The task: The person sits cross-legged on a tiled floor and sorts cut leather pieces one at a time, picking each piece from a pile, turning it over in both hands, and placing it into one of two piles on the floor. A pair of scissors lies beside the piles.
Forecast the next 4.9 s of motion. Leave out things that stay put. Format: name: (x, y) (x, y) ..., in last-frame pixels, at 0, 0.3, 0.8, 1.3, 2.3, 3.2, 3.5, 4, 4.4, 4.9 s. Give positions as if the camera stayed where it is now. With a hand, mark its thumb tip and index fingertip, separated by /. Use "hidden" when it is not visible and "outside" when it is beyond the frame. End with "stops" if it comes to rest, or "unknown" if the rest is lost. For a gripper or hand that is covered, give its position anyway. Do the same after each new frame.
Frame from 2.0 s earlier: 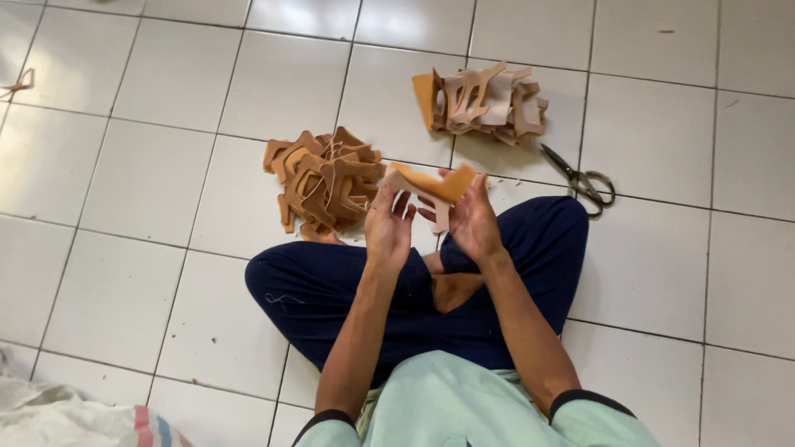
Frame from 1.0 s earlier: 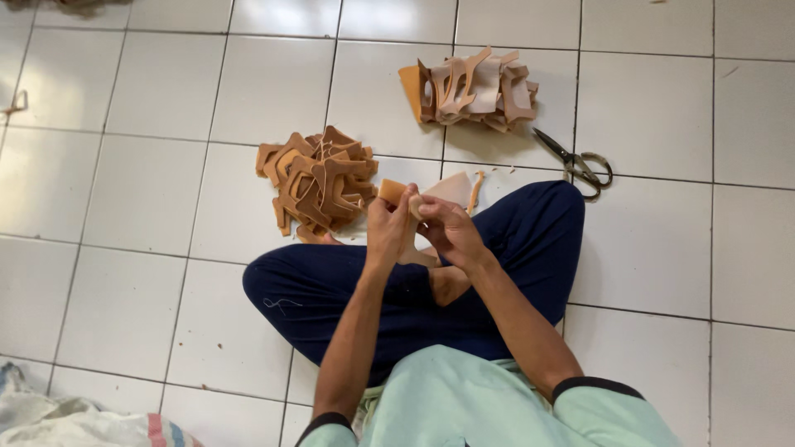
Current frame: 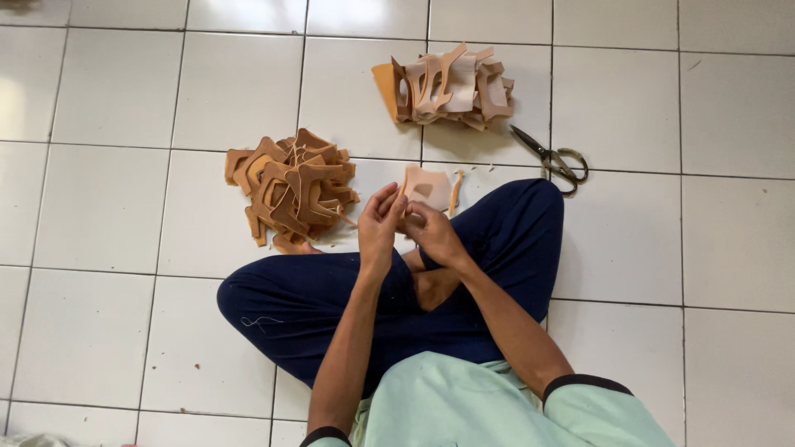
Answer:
tan cut leather piece: (407, 199) (405, 157) (457, 76) (464, 88) (464, 88) (464, 88) (464, 88) (464, 88) (464, 88) hidden
tan cut leather piece: hidden hidden hidden (299, 179) (426, 230) (381, 222) (387, 226) (376, 197) (377, 200) (438, 74)
left hand: (399, 200)/(394, 186) (374, 197)/(363, 183) (333, 192)/(325, 185) (316, 168)/(301, 143) (385, 215)/(402, 209) (383, 195)/(385, 211) (386, 203)/(389, 207) (355, 185)/(363, 171) (352, 184)/(363, 169) (306, 180)/(274, 170)
right hand: (397, 221)/(398, 219) (411, 171)/(413, 164) (452, 82)/(445, 74) (415, 165)/(421, 150) (397, 186)/(395, 191) (403, 209)/(394, 201) (400, 216)/(389, 210) (390, 227)/(396, 189) (393, 227)/(391, 222) (432, 85)/(459, 83)

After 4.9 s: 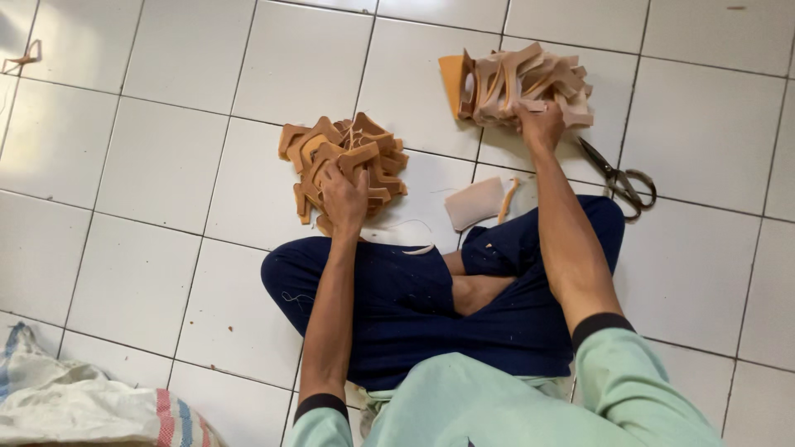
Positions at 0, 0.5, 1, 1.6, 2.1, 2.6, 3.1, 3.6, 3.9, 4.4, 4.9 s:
tan cut leather piece: (352, 164) (450, 209) (473, 244) (441, 220) (440, 235) (441, 209) (439, 155) (477, 86) (480, 93) stops
tan cut leather piece: hidden hidden hidden hidden hidden hidden hidden (348, 164) (366, 156) (457, 239) (455, 218)
left hand: (364, 169)/(334, 156) (427, 200)/(425, 181) (442, 224)/(461, 220) (452, 231)/(418, 201) (447, 201)/(449, 212) (434, 193)/(434, 180) (390, 188)/(364, 162) (371, 170)/(355, 161) (376, 143)/(360, 122) (442, 212)/(446, 203) (414, 213)/(425, 205)
right hand: (509, 88)/(537, 89) (440, 208)/(450, 176) (459, 196)/(446, 210) (463, 212)/(461, 199) (461, 222)/(446, 213) (450, 211)/(465, 182) (461, 181)/(459, 177) (484, 88)/(496, 85) (481, 144)/(492, 136) (458, 204)/(453, 195) (479, 197)/(453, 194)

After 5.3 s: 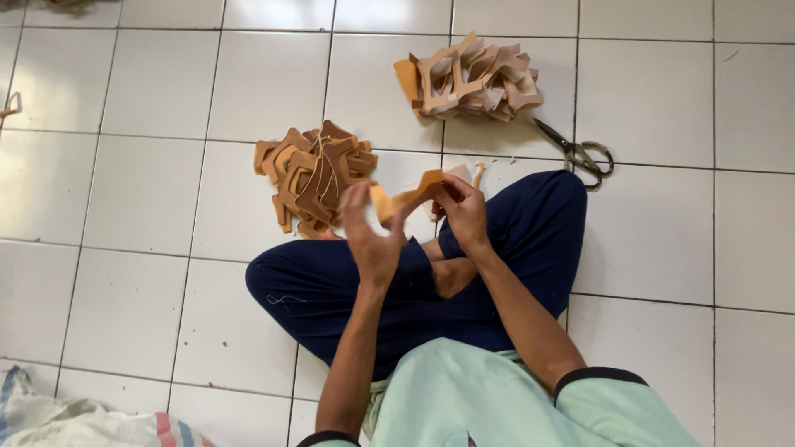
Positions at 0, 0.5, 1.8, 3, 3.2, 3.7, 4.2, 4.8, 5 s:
tan cut leather piece: (409, 199) (407, 218) (413, 179) (476, 76) stops
tan cut leather piece: hidden hidden (325, 172) (405, 194) (425, 201) (425, 208) (410, 198) (412, 225) (412, 224)
left hand: (401, 210)/(368, 186) (407, 189)/(407, 194) (406, 200)/(409, 203) (400, 172)/(392, 158) (404, 184)/(397, 170) (400, 198)/(413, 190) (398, 207)/(361, 183) (408, 186)/(411, 192) (406, 187)/(403, 191)
right hand: (431, 187)/(429, 176) (421, 211)/(407, 208) (423, 201)/(421, 192) (399, 183)/(403, 153) (417, 172)/(409, 170) (409, 175)/(411, 195) (430, 187)/(431, 170) (426, 198)/(411, 193) (427, 203)/(413, 196)

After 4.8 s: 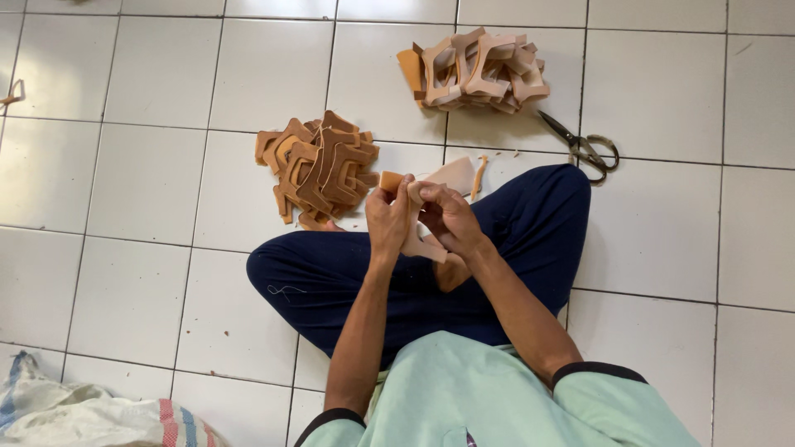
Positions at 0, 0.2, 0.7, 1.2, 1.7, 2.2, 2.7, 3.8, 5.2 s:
tan cut leather piece: (412, 217) (412, 216) (408, 192) (417, 180) (479, 41) (463, 62) stops
tan cut leather piece: (327, 158) (327, 158) (327, 158) (327, 158) (327, 158) (327, 154) (410, 200) (404, 166) (406, 178)
left hand: (409, 178)/(413, 184) (407, 179)/(404, 183) (393, 168)/(393, 159) (407, 195)/(412, 194) (387, 189)/(387, 181) (339, 143)/(331, 115) (397, 180)/(389, 162) (386, 194)/(348, 174) (387, 155)/(391, 143)
right hand: (427, 190)/(412, 185) (429, 195)/(414, 188) (413, 216)/(422, 175) (425, 201)/(424, 190) (469, 65)/(479, 52) (480, 131)/(491, 122) (398, 192)/(398, 163) (422, 169)/(417, 159) (418, 204)/(427, 172)

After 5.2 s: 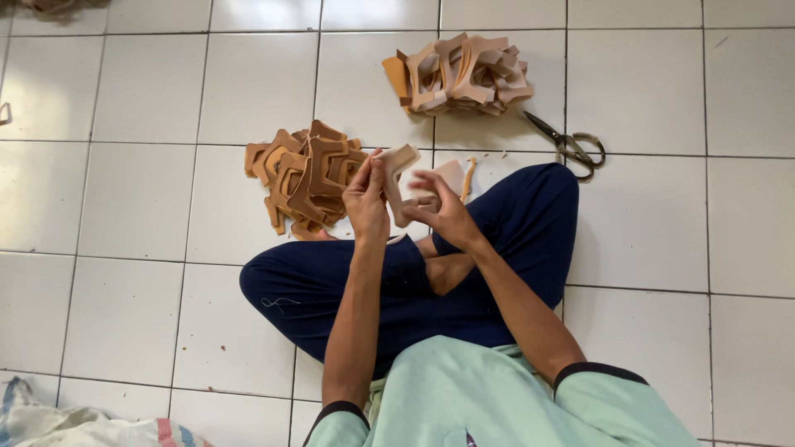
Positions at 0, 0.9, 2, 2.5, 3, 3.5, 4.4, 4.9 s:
tan cut leather piece: (394, 184) (445, 57) (448, 63) (448, 63) (448, 63) (448, 63) (448, 63) hidden
tan cut leather piece: (318, 165) (318, 165) (415, 210) (392, 173) (390, 213) (401, 209) (414, 184) (431, 37)
left hand: (375, 161)/(378, 149) (327, 156)/(310, 145) (378, 198)/(393, 193) (365, 198)/(339, 183) (387, 181)/(387, 188) (385, 186)/(366, 174) (398, 204)/(403, 203) (336, 178)/(313, 164)
right hand: (407, 209)/(416, 176) (443, 66)/(476, 53) (397, 178)/(388, 187) (415, 175)/(412, 163) (410, 197)/(400, 189) (406, 198)/(400, 190) (414, 203)/(414, 202) (444, 71)/(448, 76)

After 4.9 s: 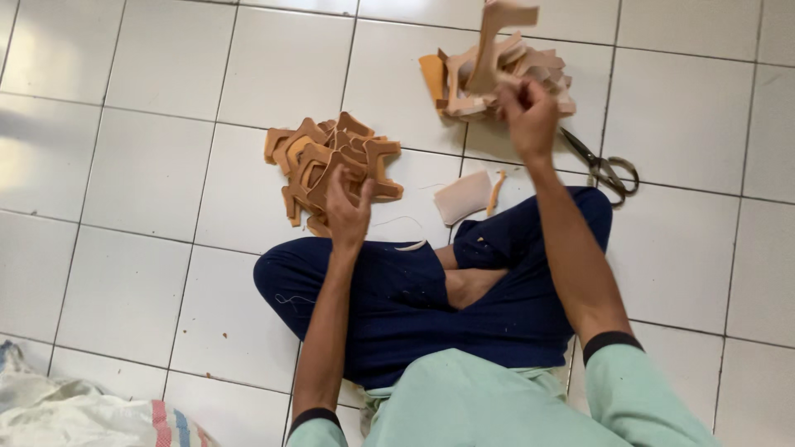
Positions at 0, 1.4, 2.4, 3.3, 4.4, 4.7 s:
tan cut leather piece: (491, 47) (477, 63) stops
tan cut leather piece: (335, 176) (454, 222) (428, 231) (435, 218) (502, 71) (506, 70)
left hand: (369, 181)/(345, 163) (420, 211)/(432, 200) (434, 199)/(432, 209) (437, 200)/(438, 190) (367, 193)/(353, 180) (347, 151)/(343, 124)
right hand: (498, 85)/(500, 90) (453, 198)/(433, 205) (454, 216)/(444, 206) (448, 217)/(454, 196) (498, 97)/(537, 80) (478, 171)/(490, 159)

